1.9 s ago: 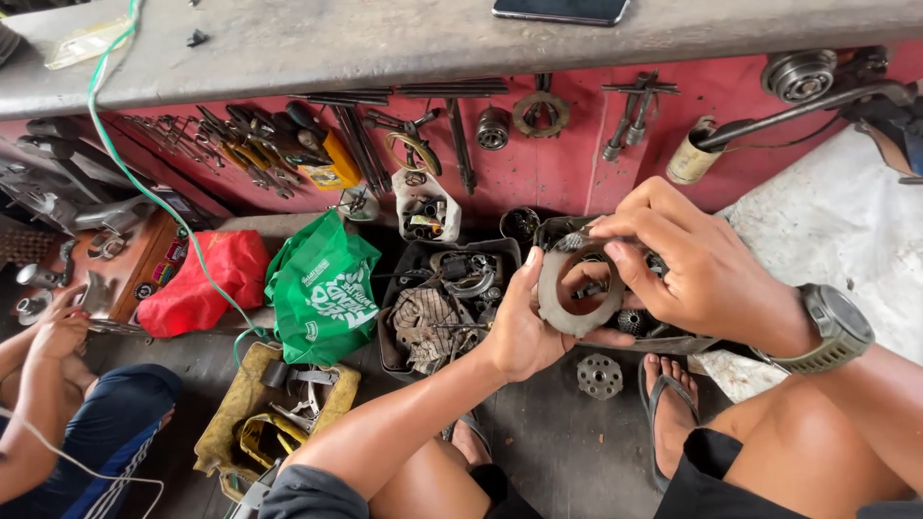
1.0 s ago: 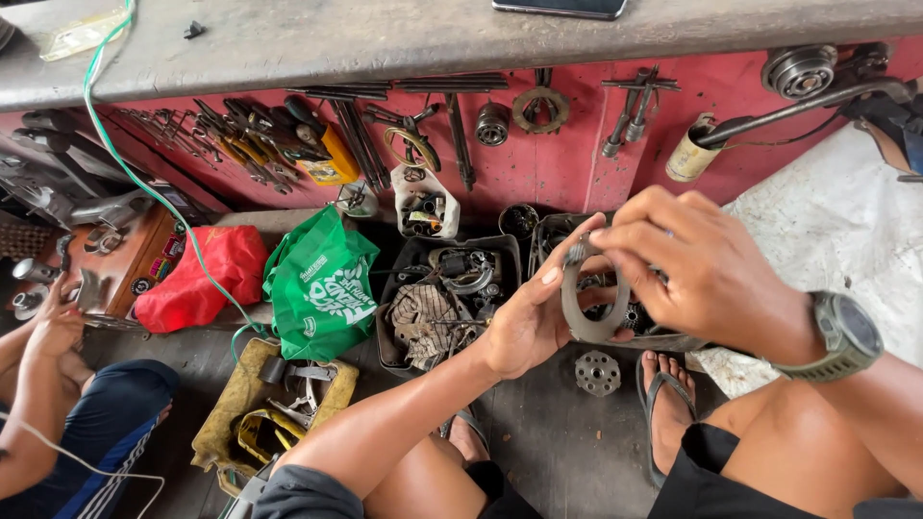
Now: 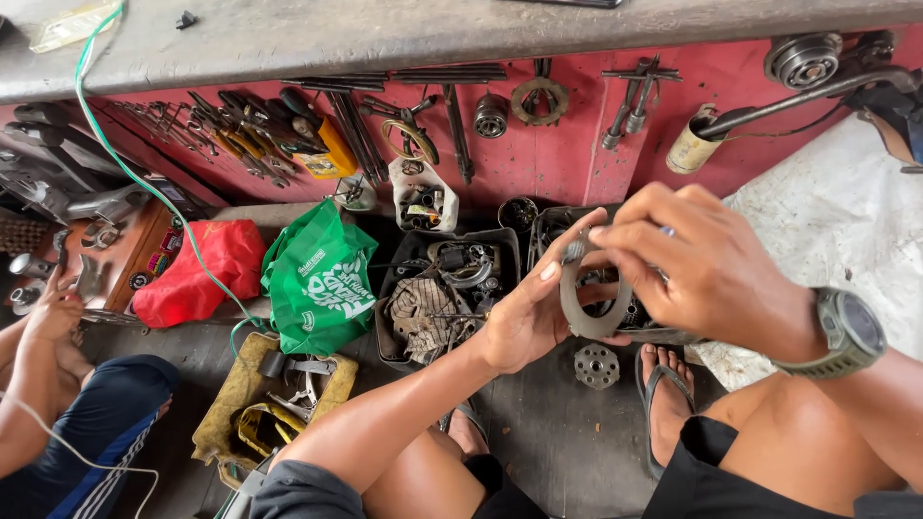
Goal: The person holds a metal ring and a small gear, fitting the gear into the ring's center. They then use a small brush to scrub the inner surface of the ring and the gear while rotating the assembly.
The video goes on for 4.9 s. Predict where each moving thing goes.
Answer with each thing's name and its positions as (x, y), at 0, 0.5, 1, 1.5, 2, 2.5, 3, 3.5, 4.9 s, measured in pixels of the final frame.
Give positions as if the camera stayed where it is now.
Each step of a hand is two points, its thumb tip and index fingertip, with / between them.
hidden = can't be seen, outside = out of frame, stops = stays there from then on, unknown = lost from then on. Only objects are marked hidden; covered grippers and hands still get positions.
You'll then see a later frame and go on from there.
small blue-handled brush: (617, 257) (617, 248) (601, 264) (623, 248) (605, 272) (624, 247) (615, 269) (627, 255) (625, 258)
right hand: (610, 249)/(599, 236) (609, 241)/(600, 233) (599, 260)/(590, 249) (612, 245)/(607, 237) (599, 271)/(590, 260) (611, 248)/(609, 234) (603, 272)/(593, 256) (609, 256)/(612, 244) (604, 258)/(614, 245)

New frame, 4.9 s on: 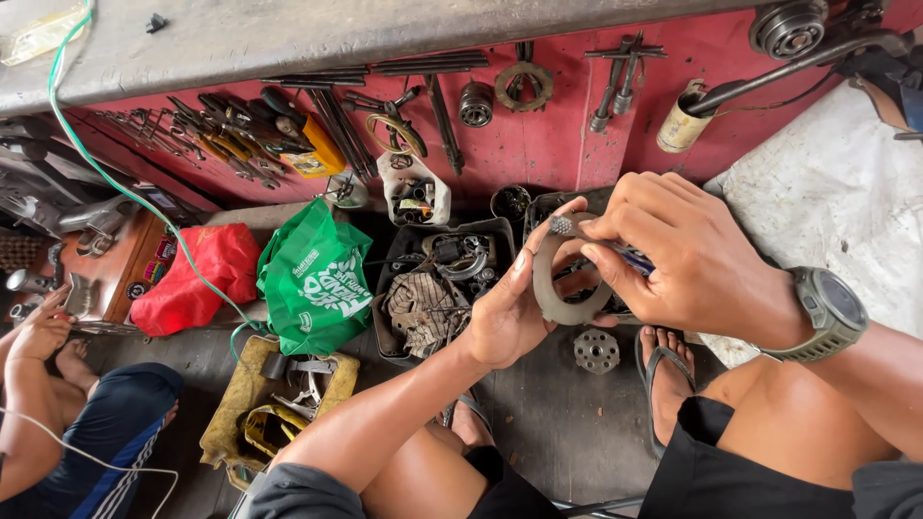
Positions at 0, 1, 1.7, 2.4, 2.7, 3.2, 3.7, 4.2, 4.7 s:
small blue-handled brush: (606, 245) (600, 254) (599, 257) (601, 254) (596, 272) (609, 248) (598, 273) (598, 263) (602, 263)
right hand: (585, 247)/(594, 233) (584, 255)/(587, 245) (583, 260)/(589, 248) (583, 251)/(589, 242) (578, 273)/(576, 262) (590, 246)/(599, 240) (579, 279)/(577, 263) (581, 264)/(585, 253) (585, 264)/(588, 256)

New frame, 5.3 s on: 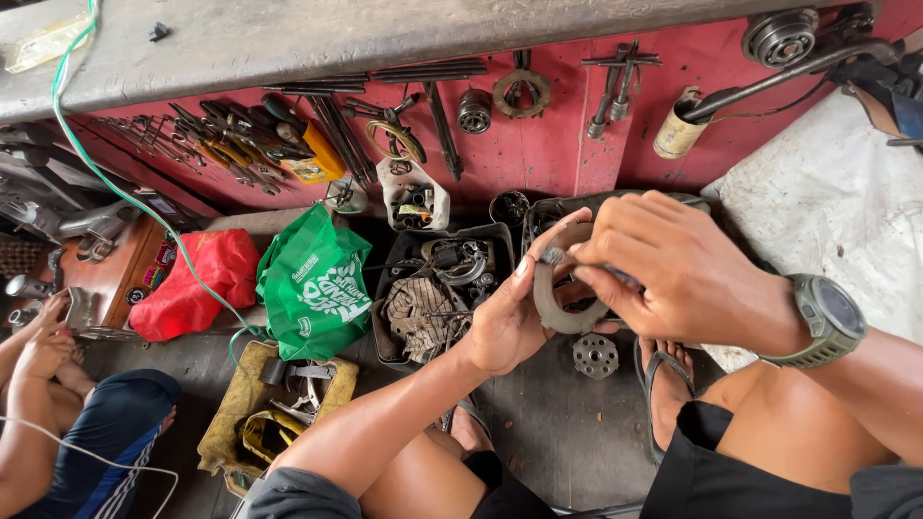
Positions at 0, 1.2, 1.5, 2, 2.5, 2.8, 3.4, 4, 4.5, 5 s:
small blue-handled brush: (597, 270) (590, 292) (594, 288) (598, 275) (595, 277) (595, 281) (592, 290) (599, 278) stops
right hand: (581, 271)/(584, 260) (578, 292)/(583, 290) (578, 286)/(576, 274) (581, 272)/(581, 265) (579, 274)/(579, 265) (578, 280)/(576, 268) (575, 292)/(578, 283) (582, 278)/(582, 269) stops

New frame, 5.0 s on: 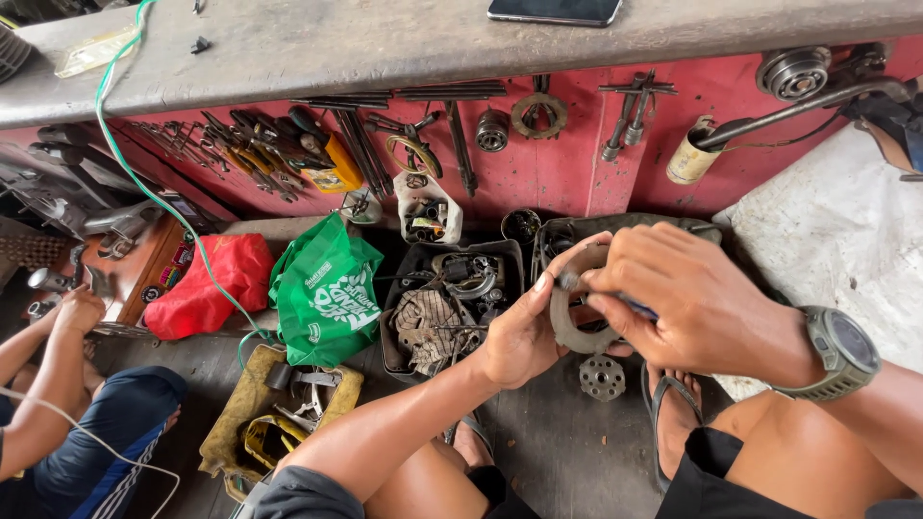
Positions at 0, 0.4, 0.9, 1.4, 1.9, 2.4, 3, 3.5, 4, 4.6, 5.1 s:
right hand: (595, 300)/(596, 287) (592, 307)/(591, 293) (596, 288)/(599, 279) (592, 300)/(591, 285) (594, 309)/(587, 291) (597, 291)/(600, 282) (592, 296)/(596, 285) (590, 316)/(591, 305) (594, 297)/(600, 287) (590, 314)/(591, 300) (600, 286)/(609, 278)

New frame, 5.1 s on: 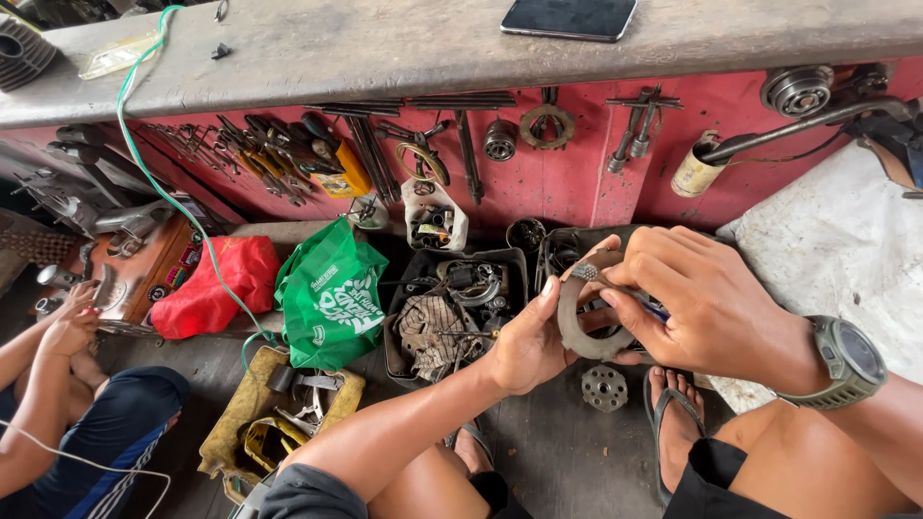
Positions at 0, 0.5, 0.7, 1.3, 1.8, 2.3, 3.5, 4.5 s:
right hand: (609, 291)/(617, 283) (611, 287)/(620, 280) (609, 289)/(617, 281) (606, 291)/(615, 283) (606, 304)/(612, 292) (607, 295)/(619, 286) (612, 290)/(618, 282) (609, 311)/(608, 296)

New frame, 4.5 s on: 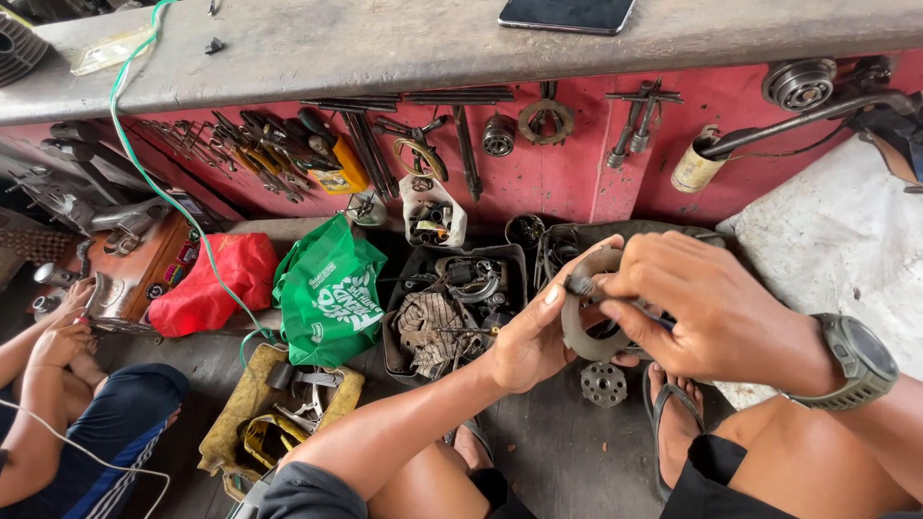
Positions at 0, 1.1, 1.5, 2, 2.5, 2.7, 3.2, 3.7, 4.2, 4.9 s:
small blue-handled brush: (625, 300) (626, 293) (622, 302) (629, 295) (629, 292) (623, 312) (622, 307) (622, 310) (623, 313) (638, 280)
right hand: (608, 308)/(607, 292) (609, 296)/(615, 288) (604, 306)/(603, 292) (609, 293)/(615, 285) (612, 288)/(617, 281) (603, 317)/(602, 303) (603, 311)/(605, 300) (602, 312)/(601, 296) (602, 317)/(601, 302) (616, 279)/(628, 270)

